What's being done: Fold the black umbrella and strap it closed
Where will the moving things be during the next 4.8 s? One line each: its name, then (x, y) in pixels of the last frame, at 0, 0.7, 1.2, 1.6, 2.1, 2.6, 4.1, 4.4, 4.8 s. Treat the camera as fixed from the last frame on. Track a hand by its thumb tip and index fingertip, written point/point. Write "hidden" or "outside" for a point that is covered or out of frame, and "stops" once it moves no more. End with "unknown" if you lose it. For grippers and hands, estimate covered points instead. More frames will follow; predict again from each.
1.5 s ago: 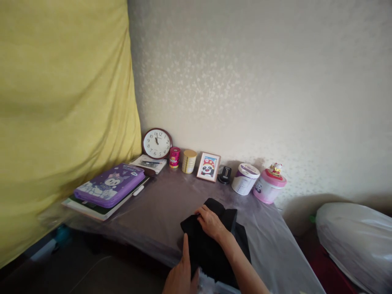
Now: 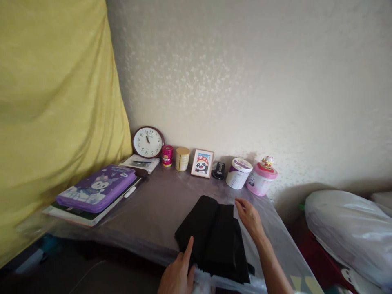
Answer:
left hand: (190, 266)/(190, 238) (190, 264)/(191, 238) (190, 266)/(191, 238) (190, 265)/(191, 240) (190, 266)/(190, 245) (189, 264)/(180, 239) (192, 266)/(190, 251) (190, 266)/(187, 241) (189, 267)/(189, 236)
right hand: (236, 203)/(233, 201) (234, 235)/(234, 228) (227, 223)/(226, 214) (207, 211)/(208, 204) (197, 212)/(200, 206) (194, 215)/(196, 208) (175, 241)/(173, 247) (195, 222)/(189, 220) (196, 219)/(191, 218)

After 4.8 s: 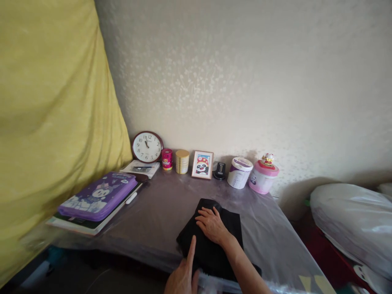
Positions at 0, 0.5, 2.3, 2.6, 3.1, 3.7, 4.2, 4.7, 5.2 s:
left hand: (194, 271)/(193, 239) (195, 270)/(196, 245) (192, 265)/(191, 240) (192, 269)/(191, 247) (190, 267)/(185, 243) (192, 268)/(199, 244) (189, 270)/(197, 245) (189, 271)/(197, 247) (190, 272)/(194, 246)
right hand: (198, 222)/(194, 221) (187, 229)/(185, 236) (220, 214)/(219, 206) (203, 211)/(205, 204) (198, 214)/(200, 206) (198, 211)/(198, 206) (218, 200)/(214, 196) (210, 196)/(208, 196) (209, 211)/(205, 207)

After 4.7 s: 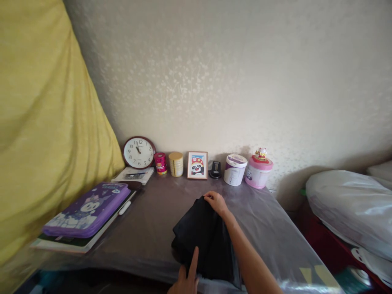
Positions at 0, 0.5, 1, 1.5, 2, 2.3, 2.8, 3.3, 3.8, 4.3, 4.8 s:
left hand: (190, 277)/(197, 252) (190, 278)/(193, 250) (191, 278)/(193, 259) (191, 275)/(192, 249) (191, 274)/(190, 249) (191, 275)/(190, 250) (190, 273)/(188, 250) (188, 273)/(186, 248) (186, 271)/(184, 248) (188, 273)/(187, 247) (190, 271)/(187, 249)
right hand: (206, 197)/(204, 197) (205, 213)/(201, 208) (176, 245)/(176, 249) (217, 213)/(214, 209) (236, 222)/(232, 222) (234, 221)/(232, 218) (234, 223)/(231, 219) (234, 225)/(231, 222) (233, 220)/(233, 222) (233, 223)/(231, 219) (232, 230)/(232, 225)

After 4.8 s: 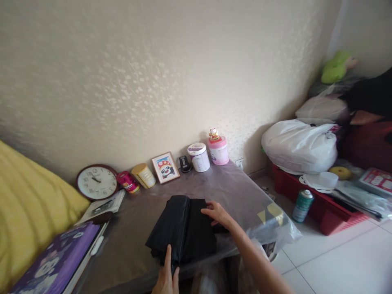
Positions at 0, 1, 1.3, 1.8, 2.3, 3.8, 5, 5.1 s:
left hand: (172, 265)/(168, 247) (173, 266)/(169, 249) (173, 267)/(168, 249) (170, 267)/(171, 243) (167, 270)/(168, 245) (168, 271)/(166, 248) stops

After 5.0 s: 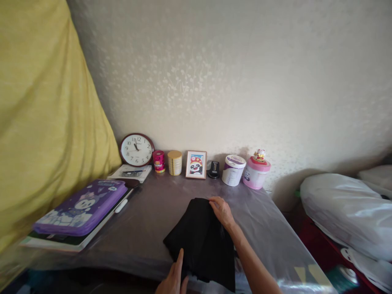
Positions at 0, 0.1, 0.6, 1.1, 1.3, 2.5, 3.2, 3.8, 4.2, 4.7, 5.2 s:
left hand: (181, 275)/(181, 251) (181, 276)/(181, 251) (181, 276)/(181, 251) (183, 276)/(182, 250) (182, 275)/(182, 250) (183, 274)/(183, 250) (183, 274)/(182, 250) (184, 274)/(181, 251) (184, 274)/(182, 250) (182, 272)/(173, 245) (180, 274)/(186, 244)
right hand: (211, 202)/(208, 200) (210, 200)/(207, 200) (206, 198)/(205, 200) (194, 210)/(191, 210) (195, 205)/(193, 203) (229, 225)/(228, 222) (226, 229)/(226, 226) (214, 215)/(212, 213) (196, 211)/(198, 207) (193, 211)/(196, 204) (193, 218)/(189, 212)

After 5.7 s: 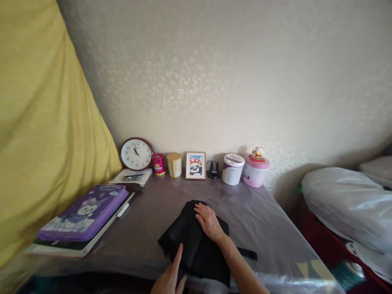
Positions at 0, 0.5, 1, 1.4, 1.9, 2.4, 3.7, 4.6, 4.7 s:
left hand: (179, 274)/(183, 244) (178, 275)/(182, 245) (180, 274)/(181, 252) (180, 273)/(179, 246) (181, 273)/(180, 246) (182, 274)/(180, 247) (182, 273)/(179, 248) (182, 272)/(184, 242) (182, 271)/(182, 243)
right hand: (197, 215)/(193, 209) (197, 217)/(192, 214) (172, 250)/(173, 255) (218, 211)/(216, 205) (216, 226)/(210, 218) (225, 242)/(220, 238) (193, 214)/(195, 206) (190, 219)/(189, 210) (190, 222)/(186, 216)

